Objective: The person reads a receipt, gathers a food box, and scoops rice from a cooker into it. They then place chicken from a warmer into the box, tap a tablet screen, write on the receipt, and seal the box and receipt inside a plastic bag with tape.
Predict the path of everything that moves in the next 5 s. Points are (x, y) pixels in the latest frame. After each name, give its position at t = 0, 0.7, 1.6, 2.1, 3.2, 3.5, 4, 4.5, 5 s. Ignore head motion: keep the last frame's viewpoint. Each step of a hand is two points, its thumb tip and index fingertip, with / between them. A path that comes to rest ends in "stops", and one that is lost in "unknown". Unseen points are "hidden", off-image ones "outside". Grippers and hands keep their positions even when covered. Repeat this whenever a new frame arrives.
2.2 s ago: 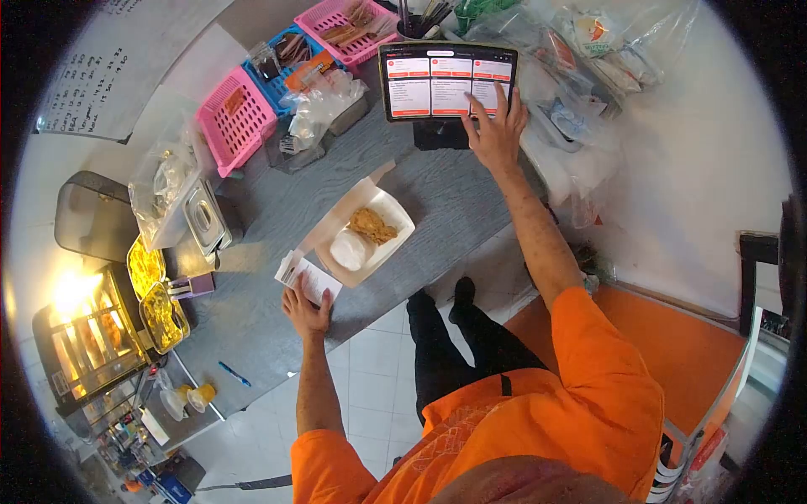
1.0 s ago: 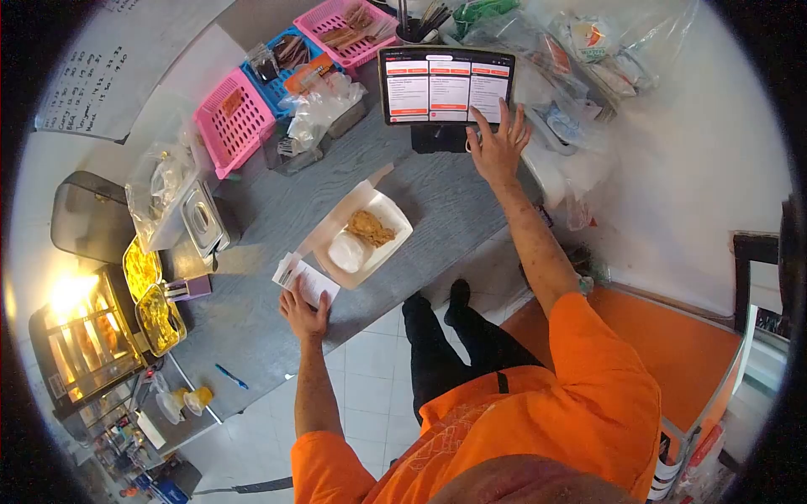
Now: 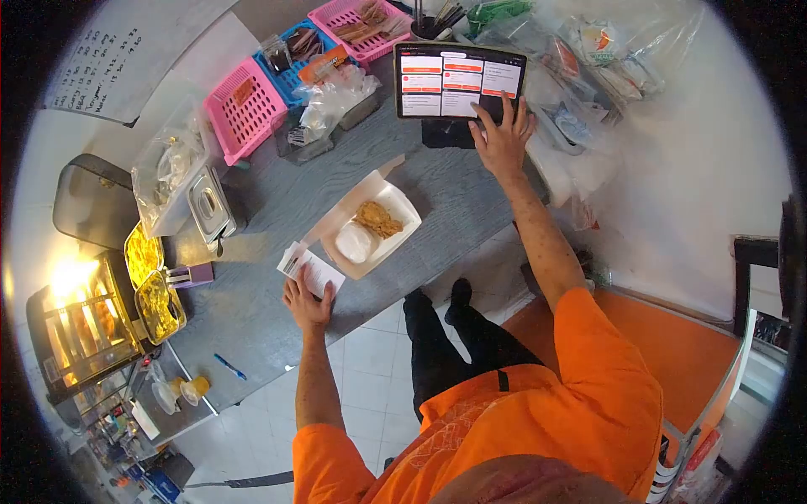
white paper receipt: (311, 270) (311, 270) (311, 270) (312, 270) (254, 306) (258, 315) stops
blue pen: (231, 367) (231, 367) (231, 367) (231, 367) (255, 321) (267, 302) (280, 331) (279, 323) (289, 316)
left hand: (330, 285)/(302, 267) (330, 285)/(303, 267) (331, 284)/(301, 267) (329, 287)/(301, 269) (268, 332)/(250, 316) (270, 334)/(244, 315) stops
right hand: (473, 124)/(480, 103) (473, 122)/(480, 104) (478, 123)/(484, 105) (478, 213)/(482, 205) (208, 357)/(204, 354) (253, 300)/(255, 302) (262, 327)/(267, 329) (263, 317)/(269, 320) (270, 310)/(279, 314)

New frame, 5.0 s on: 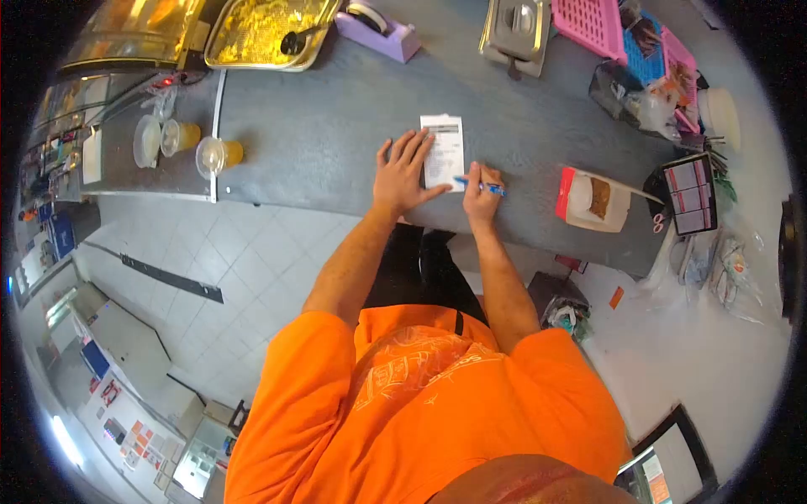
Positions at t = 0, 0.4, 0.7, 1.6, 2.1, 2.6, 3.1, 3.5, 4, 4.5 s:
white and red cardboard food box: (594, 200) (594, 200) (594, 200) (594, 200) (594, 200) (594, 200) (594, 200) (587, 193) (542, 167) (531, 172)
blue pen: (480, 185) (456, 145) stops
left hand: (449, 189)/(430, 137) (446, 186)/(424, 133) (449, 186)/(428, 135) (448, 190)/(437, 143) (479, 167)/(467, 130) (427, 187)/(406, 165) (530, 201)/(537, 180) (565, 186)/(557, 174) (505, 150)/(492, 149) (486, 159)/(474, 159)
right hand: (471, 163)/(466, 173) (466, 50)/(481, 64) outside (586, 168)/(582, 158) (717, 103)/(713, 103) (696, 101)/(696, 103) (689, 99)/(687, 101) (707, 97)/(706, 99) (601, 201)/(598, 196) (705, 211)/(715, 217)

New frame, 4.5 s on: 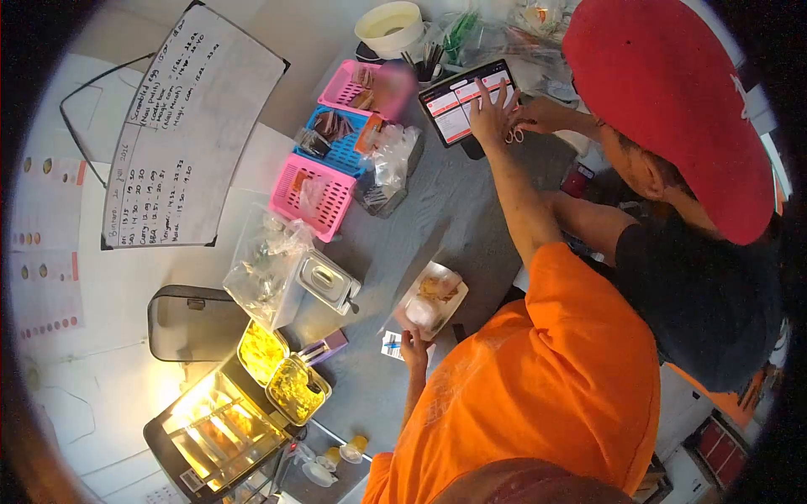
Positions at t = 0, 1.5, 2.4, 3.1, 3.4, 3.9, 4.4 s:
white and red cardboard food box: (430, 300) (439, 296) (434, 307) (431, 315) (432, 316) (429, 316) (427, 325)
left hand: (415, 327)/(417, 329) (435, 323)/(428, 319) (429, 324)/(401, 322) (428, 324)/(411, 321) (424, 327)/(418, 320) (411, 332)/(417, 325) (425, 336)/(402, 309)
right hand: (474, 100)/(480, 82) (481, 137)/(483, 116) (444, 283)/(444, 255) (444, 289)/(447, 264) (440, 284)/(444, 271) (443, 274)/(443, 270) (464, 294)/(438, 285)

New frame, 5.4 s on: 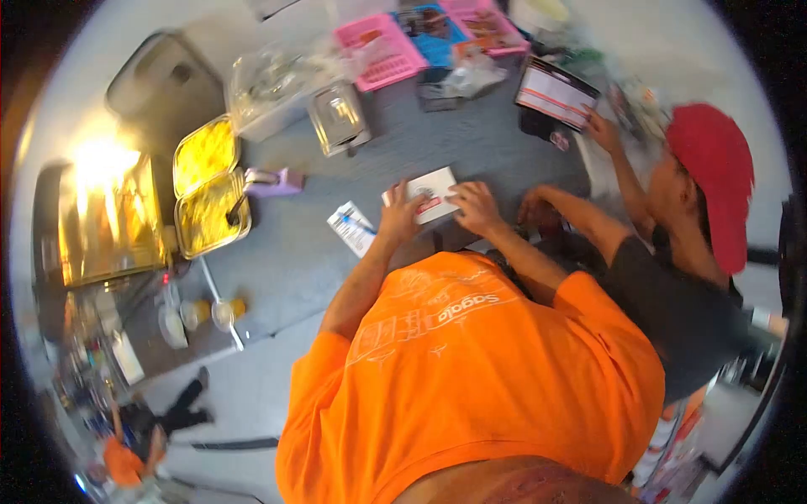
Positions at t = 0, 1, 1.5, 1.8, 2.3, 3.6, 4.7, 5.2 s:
white and red cardboard food box: (427, 197) (294, 273) (284, 270) (263, 268) (294, 268) (308, 254) stops
white paper receipt: (353, 228) (353, 228) (353, 228) (353, 228) (353, 228) (314, 252) stops
left hand: (420, 228)/(425, 200) (314, 298)/(294, 279) (304, 293)/(281, 276) (285, 288)/(262, 273) (304, 289)/(281, 270) (325, 268)/(305, 256) (332, 266)/(301, 255) (335, 269)/(300, 256)
right hand: (455, 215)/(449, 201) (275, 178)/(283, 178) (290, 175)/(290, 175) (281, 222)/(286, 223) (319, 270)/(325, 260) (307, 188)/(312, 186) (277, 179)/(281, 182) (312, 231)/(320, 232)

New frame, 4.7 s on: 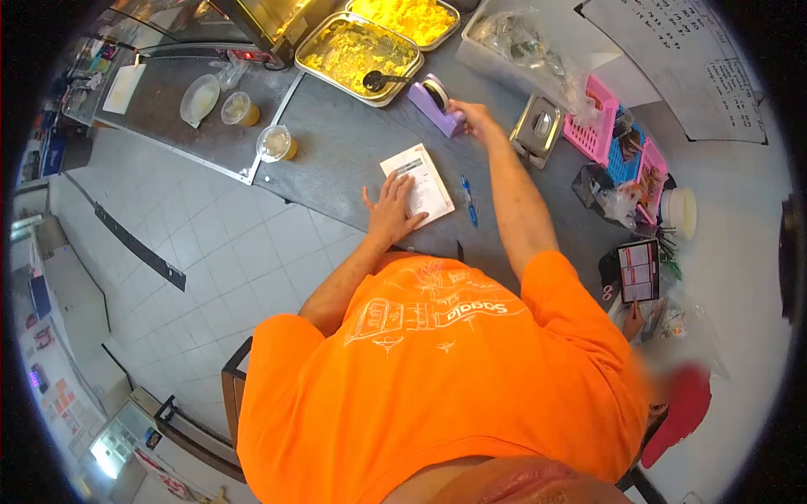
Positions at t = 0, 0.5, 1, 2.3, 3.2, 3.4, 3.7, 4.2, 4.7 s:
white and red cardboard food box: (419, 185) (419, 185) (421, 187) (557, 255) (535, 258) (531, 254) (522, 257) (523, 260) (524, 245)
white paper receipt: (417, 185) (419, 186) (421, 185) (557, 254) (539, 258) (535, 253) (525, 256) (531, 257) (528, 237)
small clear plastic packet: hidden hidden hidden (646, 237) (562, 239) (552, 240) (537, 241) hidden hidden
left hand: (426, 215)/(413, 181) (425, 220)/(411, 179) (428, 223)/(413, 181) (623, 225)/(628, 211) (525, 246)/(536, 238) (520, 243)/(532, 233) (528, 243)/(531, 234) (525, 241)/(526, 239) (527, 239)/(530, 223)
right hand: (454, 106)/(452, 111) (443, 175)/(445, 182) (435, 223)/(448, 206) (647, 243)/(645, 239) (570, 248)/(573, 244) (559, 242)/(561, 241) (541, 242)/(543, 240) (635, 269)/(640, 273) (663, 317)/(660, 319)

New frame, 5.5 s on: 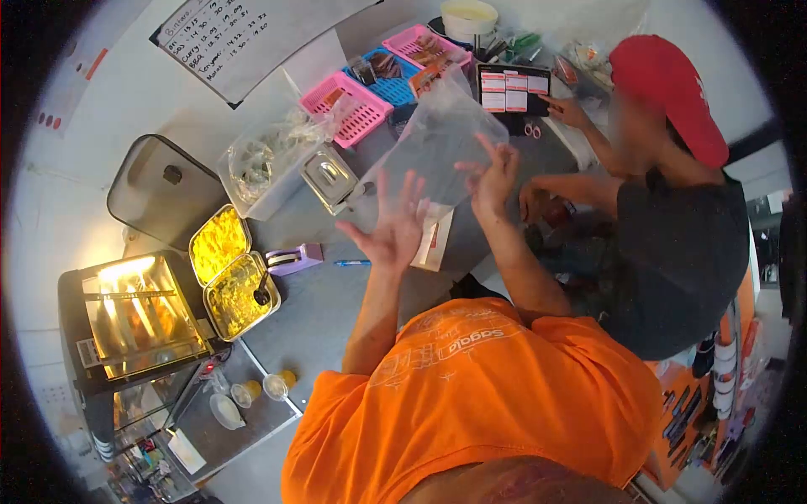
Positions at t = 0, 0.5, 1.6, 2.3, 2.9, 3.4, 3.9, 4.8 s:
white and red cardboard food box: (431, 236) (431, 236) (431, 236) (431, 236) (431, 236) (423, 236) (477, 192) (462, 197)
white paper receipt: (426, 234) (426, 234) (426, 234) (426, 234) (426, 234) (426, 233) (477, 185) (463, 195)
clear plastic carrier bag: (435, 145) (405, 232) (410, 247) (395, 271) (395, 328) (327, 346) (384, 293) (462, 188)
left hand: (363, 209)/(392, 168) (382, 250)/(384, 248) (317, 249)/(311, 252) (353, 293)/(349, 278) (329, 374)/(334, 369) (288, 354)/(297, 351) (350, 285)/(357, 274) (454, 226)/(440, 224)
right hand: (503, 144)/(497, 149) (462, 220)/(474, 214) (495, 242)/(500, 240) (454, 253)/(455, 239) (431, 294)/(426, 297) (411, 224)/(441, 213) (481, 212)/(494, 164) (483, 192)/(459, 169)

